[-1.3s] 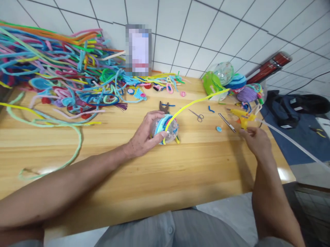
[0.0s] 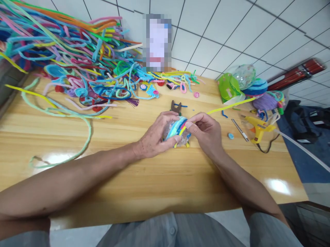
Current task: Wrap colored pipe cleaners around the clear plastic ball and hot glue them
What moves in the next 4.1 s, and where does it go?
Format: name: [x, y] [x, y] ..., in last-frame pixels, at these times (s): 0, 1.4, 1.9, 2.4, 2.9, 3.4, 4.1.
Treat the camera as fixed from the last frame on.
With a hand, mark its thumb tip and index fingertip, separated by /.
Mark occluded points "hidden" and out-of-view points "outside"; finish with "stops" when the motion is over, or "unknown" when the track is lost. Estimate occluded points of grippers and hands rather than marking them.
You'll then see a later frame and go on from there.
yellow pipe cleaner: [214, 110] [210, 111] [210, 111] [209, 112] [209, 111] [212, 113] [210, 118]
left hand: [179, 140]/[182, 120] [178, 142]/[182, 123] [178, 143]/[182, 124] [179, 143]/[182, 124] [178, 142]/[186, 128] [177, 140]/[186, 132] [177, 140]/[187, 130]
right hand: [182, 123]/[188, 125] [181, 129]/[187, 128] [184, 129]/[187, 128] [182, 129]/[187, 128] [182, 128]/[186, 127] [184, 124]/[185, 122] [184, 121]/[182, 121]

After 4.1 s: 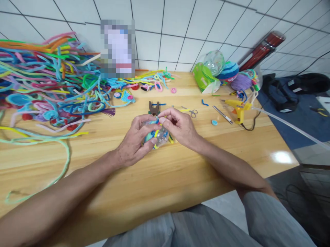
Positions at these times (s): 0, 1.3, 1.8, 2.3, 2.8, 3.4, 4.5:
yellow pipe cleaner: [183, 110] [165, 112] [165, 112] [163, 113] [164, 114] [164, 114] [173, 119]
right hand: [159, 120]/[158, 120] [156, 143]/[157, 123] [155, 143]/[157, 123] [156, 144]/[157, 125] [154, 145]/[157, 126] [153, 147]/[155, 127] [152, 146]/[153, 128]

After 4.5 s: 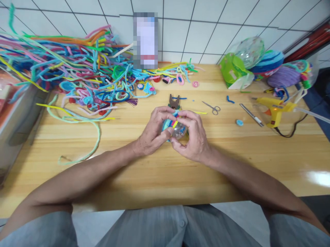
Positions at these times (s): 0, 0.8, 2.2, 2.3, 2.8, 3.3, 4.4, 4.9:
yellow pipe cleaner: [195, 113] [194, 113] [193, 110] [193, 110] [192, 108] [197, 105] [192, 105] [190, 105]
left hand: [173, 130]/[177, 121] [175, 128]/[175, 111] [175, 130]/[178, 111] [176, 130]/[178, 111] [177, 130]/[176, 109] [176, 131]/[176, 110] [177, 130]/[172, 111] [178, 129]/[174, 108]

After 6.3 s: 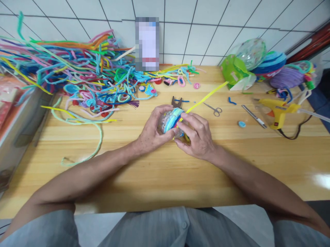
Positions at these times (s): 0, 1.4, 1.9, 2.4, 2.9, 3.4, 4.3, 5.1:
yellow pipe cleaner: [199, 104] [181, 118] [181, 119] [191, 111] [191, 111] [187, 110] stops

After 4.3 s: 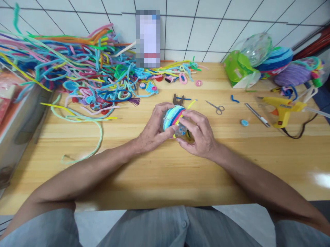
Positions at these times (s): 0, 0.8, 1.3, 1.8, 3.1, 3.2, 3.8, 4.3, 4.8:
yellow pipe cleaner: [188, 108] [188, 108] [188, 108] [188, 107] [187, 108] [188, 106] [186, 100] [185, 101] [187, 103]
left hand: [178, 129]/[176, 109] [177, 128]/[177, 109] [179, 133]/[176, 109] [177, 134]/[177, 109] [176, 127]/[176, 108] [176, 126]/[175, 107] [175, 120]/[176, 108] [174, 120]/[175, 108] [176, 124]/[176, 109]
right hand: [176, 138]/[178, 120] [176, 137]/[179, 120] [176, 137]/[177, 121] [176, 137]/[177, 122] [175, 137]/[185, 114] [175, 138]/[187, 112] [178, 141]/[190, 116] [179, 143]/[186, 114] [175, 142]/[184, 112]

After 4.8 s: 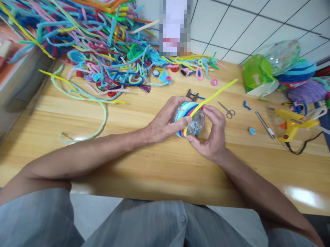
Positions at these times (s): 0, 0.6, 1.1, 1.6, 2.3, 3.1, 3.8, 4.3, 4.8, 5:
yellow pipe cleaner: [207, 99] [205, 98] [205, 98] [205, 99] [209, 101] [209, 102] [213, 108] [221, 108] stops
left hand: [192, 120]/[192, 105] [191, 117]/[190, 103] [191, 118]/[190, 103] [192, 118]/[190, 103] [192, 122]/[192, 106] [192, 123]/[192, 107] [192, 130]/[195, 109] [192, 130]/[196, 110] [193, 131]/[198, 111] [190, 136]/[199, 109]
right hand: [184, 138]/[202, 109] [188, 141]/[203, 109] [186, 137]/[201, 112] [189, 137]/[200, 114] [187, 138]/[199, 117] [186, 139]/[196, 117] [198, 128]/[201, 109] [196, 124]/[197, 115] stops

